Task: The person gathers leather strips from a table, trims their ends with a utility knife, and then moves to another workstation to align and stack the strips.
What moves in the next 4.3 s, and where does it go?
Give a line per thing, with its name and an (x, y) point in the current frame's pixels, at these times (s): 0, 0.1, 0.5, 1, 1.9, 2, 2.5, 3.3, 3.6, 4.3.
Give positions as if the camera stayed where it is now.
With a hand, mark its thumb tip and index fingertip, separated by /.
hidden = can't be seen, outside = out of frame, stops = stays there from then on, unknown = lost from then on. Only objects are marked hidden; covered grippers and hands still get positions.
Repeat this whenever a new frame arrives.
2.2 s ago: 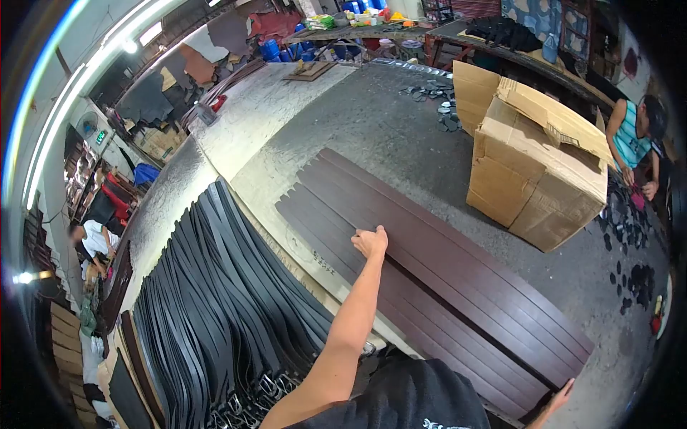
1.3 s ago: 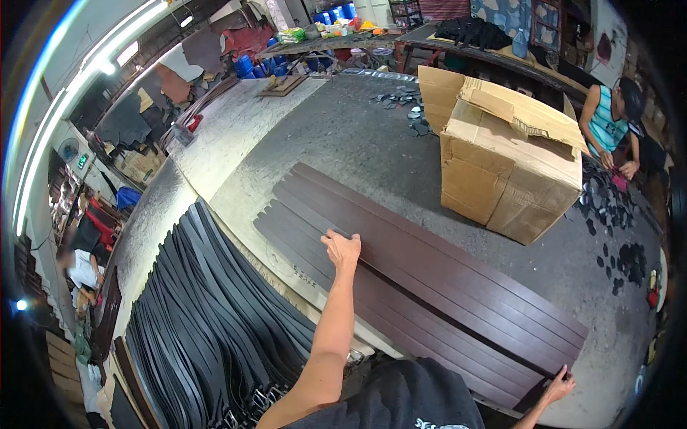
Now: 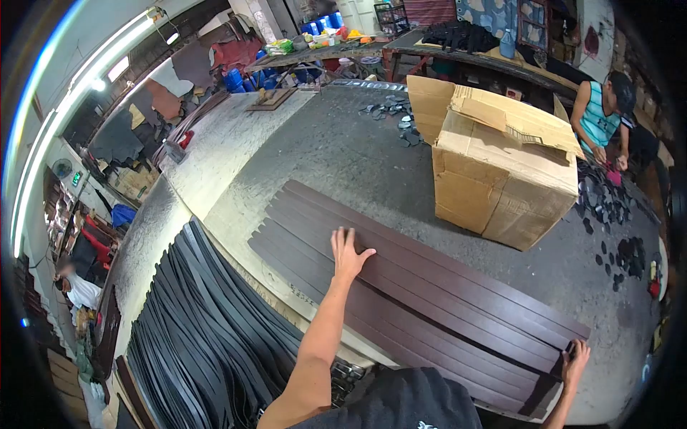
long brown leather strip: (408, 293) (407, 293) (404, 295) (406, 293) (462, 324) (463, 326) (469, 325) (475, 328) stops
left hand: (373, 252)/(350, 230) (372, 251)/(340, 229) (378, 251)/(343, 228) (376, 246)/(342, 223) (367, 241)/(337, 219) (367, 241)/(337, 219) unknown
right hand: (566, 358)/(576, 342) (565, 358)/(576, 343) (571, 361)/(580, 345) (569, 360)/(578, 344) (565, 343)/(585, 348) (564, 343)/(584, 348) (565, 343)/(584, 348) (560, 401)/(566, 405) (530, 416)/(540, 420) outside

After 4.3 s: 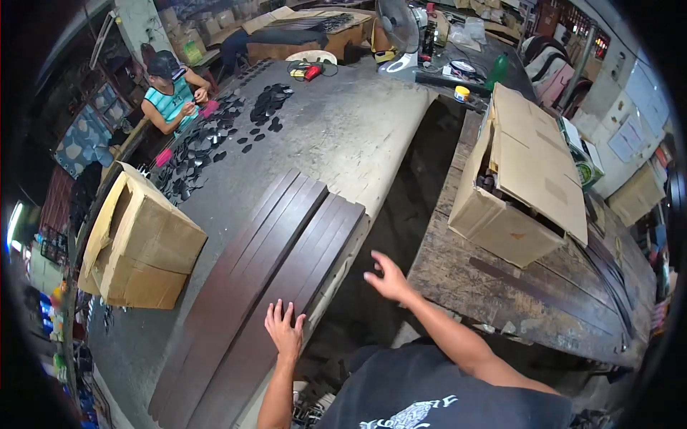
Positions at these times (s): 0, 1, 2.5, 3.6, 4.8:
long brown leather strip: hidden (236, 349) (237, 344) (226, 363) (247, 327)
left hand: (303, 316)/(290, 305) (265, 375)/(251, 363) (193, 420)/(187, 418) (209, 399)/(193, 416) (197, 413)/(198, 416)
right hand: (366, 276)/(375, 252) (342, 269)/(334, 254) (314, 243)/(302, 234) (307, 242)/(314, 221) (329, 191)/(335, 178)

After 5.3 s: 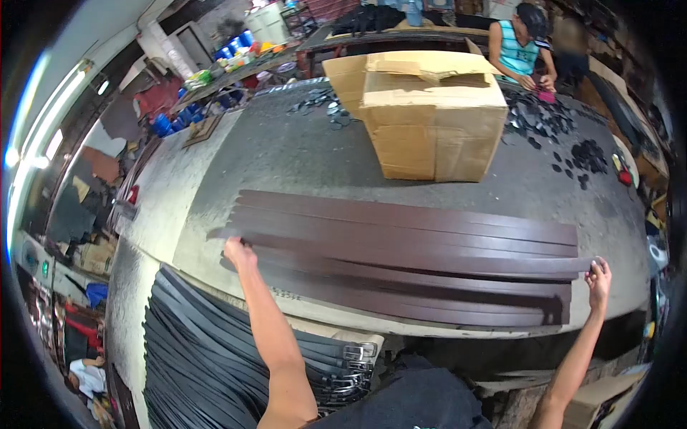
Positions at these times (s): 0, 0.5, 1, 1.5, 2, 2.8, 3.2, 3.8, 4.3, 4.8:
long brown leather strip: (395, 261) (389, 259) (403, 263) (438, 264) (446, 256) (446, 261) (446, 259) (446, 261) (464, 262) hidden
left hand: (237, 235)/(235, 234) (311, 227)/(278, 223) (326, 232)/(286, 223) (321, 234)/(285, 218) (325, 236)/(291, 219) (448, 254)/(449, 234) (446, 250)/(448, 234) (445, 245)/(447, 232) (443, 246)/(446, 232) (577, 360)/(579, 352)
right hand: (593, 263)/(595, 257) (580, 258)/(582, 255) (580, 265)/(584, 260) (576, 257)/(579, 258) (590, 244)/(594, 244) (475, 250)/(483, 238) (477, 251)/(482, 239) (480, 248)/(487, 239) (511, 306)/(520, 296) outside

